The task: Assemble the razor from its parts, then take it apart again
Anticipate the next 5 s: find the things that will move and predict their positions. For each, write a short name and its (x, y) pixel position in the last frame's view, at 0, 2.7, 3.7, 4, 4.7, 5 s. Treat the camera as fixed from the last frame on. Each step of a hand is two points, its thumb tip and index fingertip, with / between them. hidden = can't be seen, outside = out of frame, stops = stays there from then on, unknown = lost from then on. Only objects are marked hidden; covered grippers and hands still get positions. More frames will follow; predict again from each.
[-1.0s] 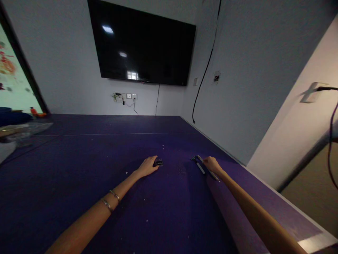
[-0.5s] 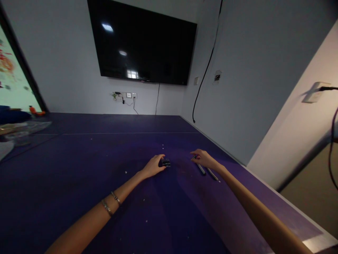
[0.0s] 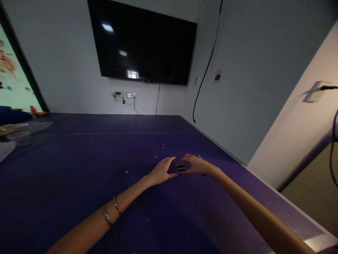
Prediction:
small dark razor blade cartridges: (181, 169) (210, 165) stops
left hand: (177, 175)/(176, 159) (139, 161)/(139, 158) (127, 167)/(127, 161) stops
right hand: (184, 173)/(180, 163) (172, 163)/(171, 158) (172, 166)/(171, 161) stops

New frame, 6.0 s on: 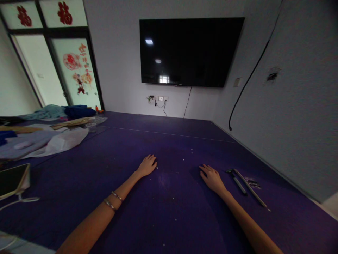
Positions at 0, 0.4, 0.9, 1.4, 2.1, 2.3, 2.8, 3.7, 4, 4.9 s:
grey razor handle with black head: (238, 183) (238, 183) (238, 183) (238, 182) (238, 180) (237, 180) (201, 164) (181, 165) (169, 162) (169, 164)
left hand: (157, 163)/(156, 159) (157, 163)/(156, 159) (156, 162)/(156, 158) (156, 162)/(156, 158) (156, 162)/(155, 157) (155, 161)/(156, 156) (189, 165)/(190, 171) (183, 165)/(181, 170) (171, 163)/(169, 165) (171, 165)/(168, 167)
right hand: (202, 172)/(199, 167) (201, 172)/(199, 167) (201, 172)/(199, 167) (232, 165)/(228, 161) (241, 188)/(241, 191) (241, 188)/(240, 190) (207, 170)/(205, 173) (191, 174)/(192, 175) (225, 175)/(223, 178) (244, 185)/(247, 190)

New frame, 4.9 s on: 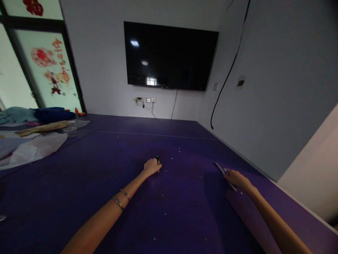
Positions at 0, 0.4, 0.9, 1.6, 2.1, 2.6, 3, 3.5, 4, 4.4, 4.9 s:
long curved grey handle piece: (226, 176) (201, 170) (170, 168) stops
small dark razor blade cartridges: (230, 172) (230, 172) (230, 172) (230, 172) (231, 172) (231, 172) (230, 172) (230, 171) (204, 162) (179, 164) (176, 165)
left hand: (160, 165)/(157, 167) (160, 165)/(158, 167) (161, 165)/(158, 167) (161, 163)/(158, 167) (154, 156)/(153, 163) (155, 158)/(153, 164) stops
right hand: (224, 176)/(227, 180) (199, 169)/(202, 174) (169, 167)/(171, 169) (168, 164)/(171, 168) (217, 163)/(217, 162) (233, 176)/(232, 168) (235, 177)/(227, 167) (234, 175)/(226, 166) (206, 165)/(204, 155) (181, 167)/(178, 157) (179, 168)/(176, 158)

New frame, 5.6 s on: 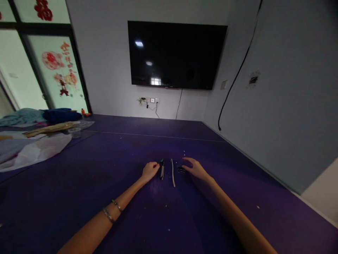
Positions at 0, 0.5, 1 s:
left hand: (159, 164)/(157, 171) (157, 162)/(156, 169) (141, 158)/(141, 156)
right hand: (184, 166)/(182, 159) (200, 168)/(198, 164) (204, 171)/(202, 166)

